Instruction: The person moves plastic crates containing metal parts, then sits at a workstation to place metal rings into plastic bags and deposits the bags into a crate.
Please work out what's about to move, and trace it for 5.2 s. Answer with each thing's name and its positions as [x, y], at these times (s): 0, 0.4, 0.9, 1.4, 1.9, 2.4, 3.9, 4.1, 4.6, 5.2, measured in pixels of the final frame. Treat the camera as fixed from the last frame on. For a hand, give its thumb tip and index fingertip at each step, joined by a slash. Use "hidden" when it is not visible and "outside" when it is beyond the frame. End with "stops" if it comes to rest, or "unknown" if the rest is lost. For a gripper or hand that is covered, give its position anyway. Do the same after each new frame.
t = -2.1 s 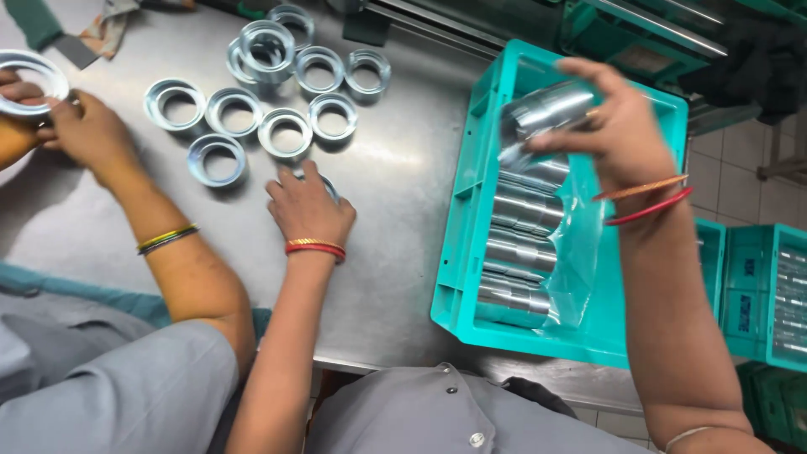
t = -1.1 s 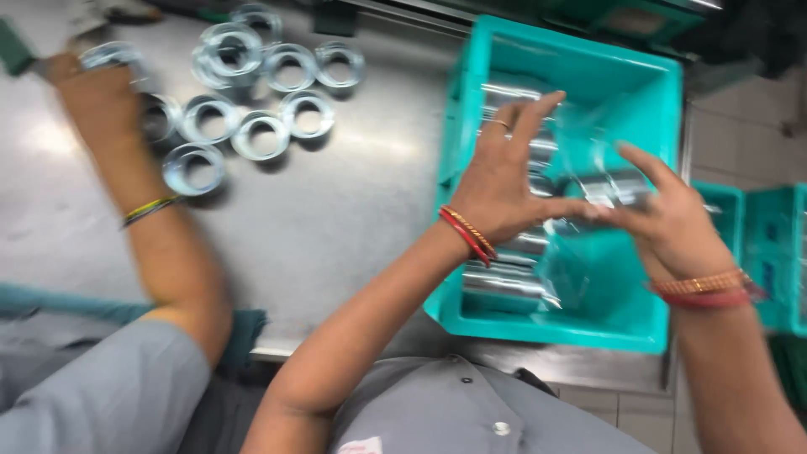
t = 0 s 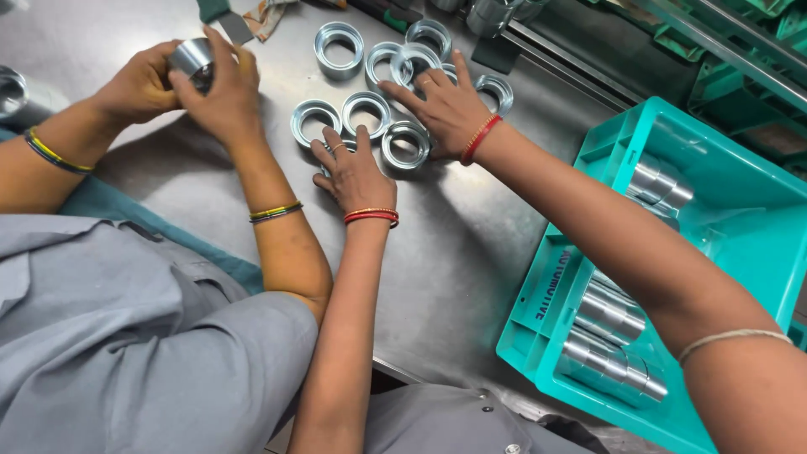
steel ring: [315, 124] [355, 167] [387, 184] [406, 176] [417, 183] [741, 245] hidden hidden hidden hidden
steel ring: [366, 116] [366, 116] [366, 116] [366, 116] [366, 116] [366, 116] [385, 130] [400, 131] [419, 77] [440, 135]
steel ring: [405, 145] [405, 145] [405, 145] [448, 168] [596, 207] [672, 328] hidden hidden hidden hidden
steel ring: [455, 137] [444, 129] [429, 146] [460, 149] [642, 193] [702, 325] hidden hidden hidden hidden
steel ring: [338, 158] [391, 205] [413, 238] [407, 166] [424, 176] [779, 234] hidden hidden hidden hidden
steel ring: [446, 83] [446, 83] [446, 83] [446, 83] [446, 83] [446, 83] [446, 83] [446, 83] [457, 117] [712, 226]
steel ring: [493, 95] [493, 95] [493, 95] [493, 95] [493, 95] [493, 95] [493, 95] [504, 102] [470, 102] [757, 238]
steel ring: [416, 67] [445, 117] [437, 135] [475, 134] [707, 181] [755, 324] hidden hidden hidden hidden
steel ring: [385, 66] [385, 66] [385, 66] [385, 66] [385, 66] [385, 66] [385, 66] [385, 66] [418, 91] [442, 151]
left hand: [373, 178]/[359, 130] [405, 216]/[383, 169] [429, 257]/[417, 212] [424, 188]/[402, 144] [422, 197]/[407, 149] [729, 270]/[722, 208] [411, 159]/[376, 107] [426, 153]/[383, 120] [430, 105]/[413, 54] [463, 161]/[442, 124]
right hand: [432, 157]/[382, 80] [453, 148]/[416, 115] [441, 177]/[398, 128] [463, 164]/[457, 114] [644, 218]/[651, 143] [685, 332]/[707, 295] [583, 186]/[588, 163] [503, 134]/[492, 101] [464, 144]/[454, 81] [719, 251]/[767, 208]

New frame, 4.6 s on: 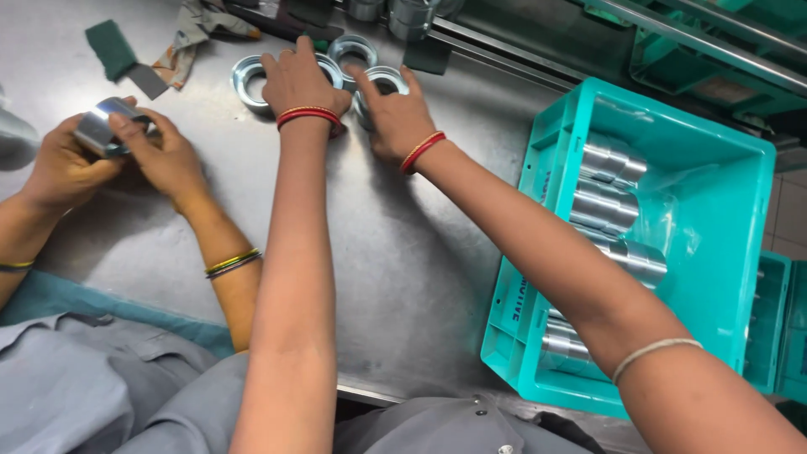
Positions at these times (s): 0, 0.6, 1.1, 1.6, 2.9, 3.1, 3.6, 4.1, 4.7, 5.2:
steel ring: [323, 72] [347, 124] [605, 142] [626, 167] hidden hidden hidden hidden hidden hidden
steel ring: [376, 103] [639, 156] hidden hidden hidden hidden hidden hidden hidden hidden
steel ring: [383, 86] [676, 159] hidden hidden hidden hidden hidden hidden hidden hidden
steel ring: [328, 86] [358, 141] [634, 157] [661, 173] hidden hidden hidden hidden hidden hidden
steel ring: [352, 55] [352, 55] [352, 55] [352, 55] [347, 38] [354, 36] [399, 111] [708, 254] [652, 294] [595, 287]
steel ring: [255, 82] [255, 82] [255, 82] [255, 82] [345, 26] [354, 28] [388, 92] [693, 246] [641, 293] [580, 288]
left hand: [338, 97]/[307, 50] [379, 145]/[352, 113] [637, 185]/[628, 128] [640, 199]/[653, 114] [363, 55]/[319, 13] [353, 58]/[325, 3] [397, 117]/[368, 87] [683, 287]/[692, 221] [641, 274]/[631, 248] [500, 355]/[486, 332]
right hand: [382, 129]/[350, 67] [638, 178]/[681, 126] [673, 154]/[649, 150] [670, 168]/[679, 137] [659, 212]/[675, 193] [667, 263]/[666, 248] [666, 290]/[648, 278] [687, 262]/[697, 212] [635, 299]/[662, 275] [594, 289]/[591, 279]

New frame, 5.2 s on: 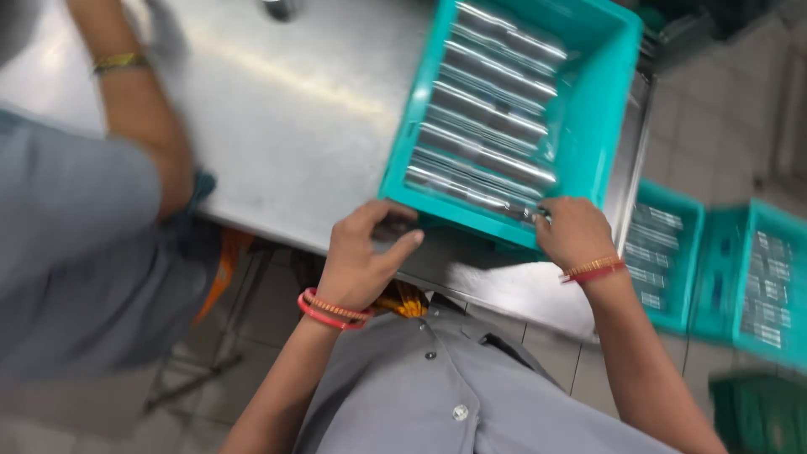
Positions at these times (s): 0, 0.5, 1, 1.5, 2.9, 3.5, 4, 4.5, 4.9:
left hand: [417, 236]/[410, 217] outside outside outside outside outside outside outside outside
right hand: [538, 217]/[540, 211] [242, 435]/[224, 407] outside [11, 399]/outside outside outside outside outside outside

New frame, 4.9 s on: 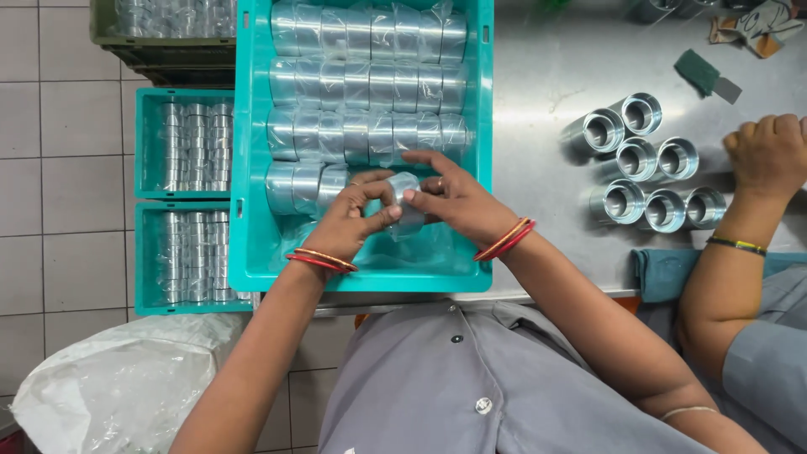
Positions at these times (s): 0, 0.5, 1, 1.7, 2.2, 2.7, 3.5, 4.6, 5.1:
steel ring: [403, 202] [404, 215] [576, 183] [590, 189] stops
steel ring: [334, 188] [334, 188] [334, 188] [341, 188] [379, 191] [385, 193] [543, 167] [624, 123] [624, 123]
steel ring: [306, 187] [306, 187] [306, 187] [306, 187] [306, 187] [306, 187] [306, 187] [383, 215] [460, 203]
bunch of clear plastic bags: [388, 212] [370, 207] [303, 206] [351, 223] [384, 234] [372, 224] [284, 211] [365, 249] [355, 197]
left hand: [401, 214]/[393, 213] [361, 213]/[353, 219] [326, 215]/[307, 206] [358, 217]/[350, 199] [384, 183]/[393, 192] [360, 199]/[357, 204] [272, 209]/[270, 195] [388, 200]/[379, 200] [324, 153]/[311, 180]
right hand: [406, 197]/[403, 158] [405, 223]/[402, 183] [557, 200]/[570, 159] [422, 221]/[413, 203] [399, 203]/[400, 176] [392, 188]/[396, 166] [530, 189]/[535, 157] [407, 200]/[407, 168] [464, 215]/[464, 169]

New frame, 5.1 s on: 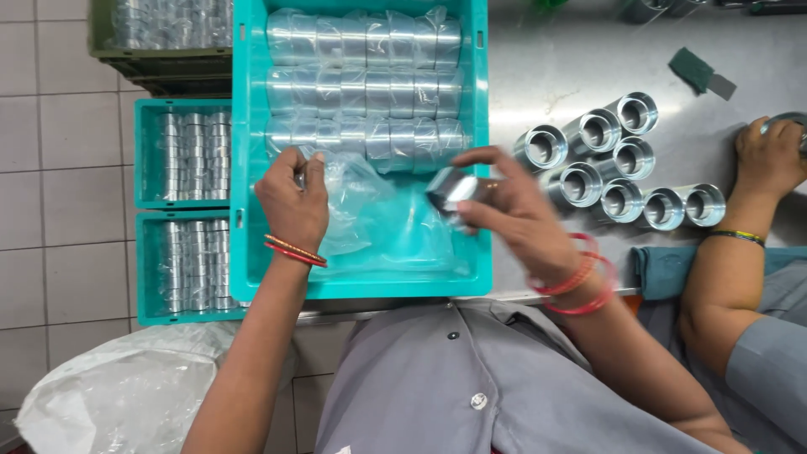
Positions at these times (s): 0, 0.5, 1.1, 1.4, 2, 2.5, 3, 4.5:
steel ring: [454, 194] [535, 190] [550, 134] [568, 122] [570, 139] stops
steel ring: [286, 191] [286, 191] [298, 193] [305, 195] [320, 197] [329, 219] [378, 182] [533, 199]
bunch of clear plastic bags: [349, 195] [373, 178] [340, 170] [292, 158] [228, 223] [243, 220] [369, 249] [348, 198]
left hand: [318, 153]/[305, 180] [370, 182]/[377, 178] [336, 168]/[334, 165] [327, 154]/[289, 152] [242, 211]/[245, 209] [257, 211]/[261, 205] [412, 192]/[375, 182] [347, 208]/[357, 189]
right hand: [458, 208]/[457, 163] [525, 221]/[520, 198] [534, 166]/[541, 136] [556, 149]/[569, 124] [334, 229]/[329, 209] [356, 220]/[342, 204] [416, 180]/[410, 178] [527, 219]/[531, 208]

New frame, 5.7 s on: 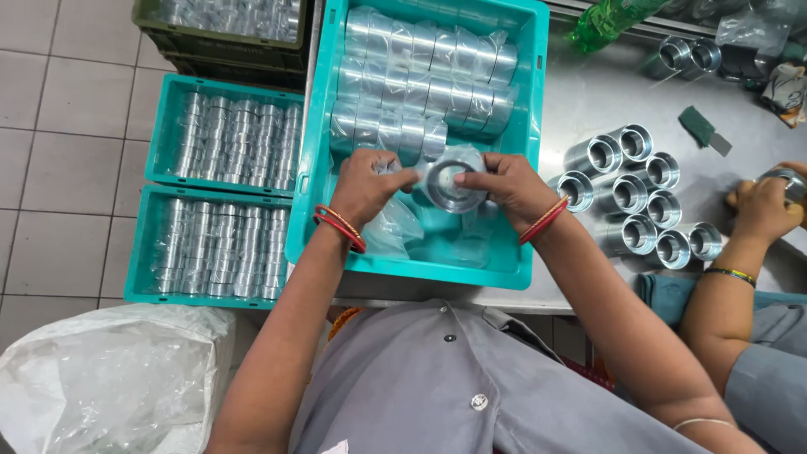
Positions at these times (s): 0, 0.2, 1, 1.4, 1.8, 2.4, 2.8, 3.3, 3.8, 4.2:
steel ring: [454, 180] [443, 183] [452, 197] [542, 137] [575, 182] [590, 207] [590, 207] [590, 207] hidden hidden
steel ring: [434, 137] [434, 137] [434, 137] [434, 137] [434, 137] [445, 185] [448, 158] [479, 170] [544, 123] [581, 100]
bunch of clear plastic bags: [391, 224] [397, 234] [374, 193] [382, 165] [375, 167] [389, 225] [398, 228] [386, 203] [437, 213] [449, 211]
left hand: [417, 172]/[397, 187] [419, 150]/[437, 185] [369, 161]/[353, 169] [381, 170]/[377, 163] [373, 174]/[371, 155] [410, 195]/[406, 164] [414, 168]/[406, 178] [374, 163]/[362, 163] [445, 218]/[440, 202] [447, 226]/[453, 219]
right hand: [460, 181]/[454, 174] [443, 223]/[441, 194] [473, 181]/[473, 159] [542, 158]/[539, 124] [541, 174]/[544, 167] [448, 182]/[446, 159] [453, 155]/[450, 151] [452, 189]/[459, 152] [518, 130]/[530, 107] [533, 124]/[538, 106]

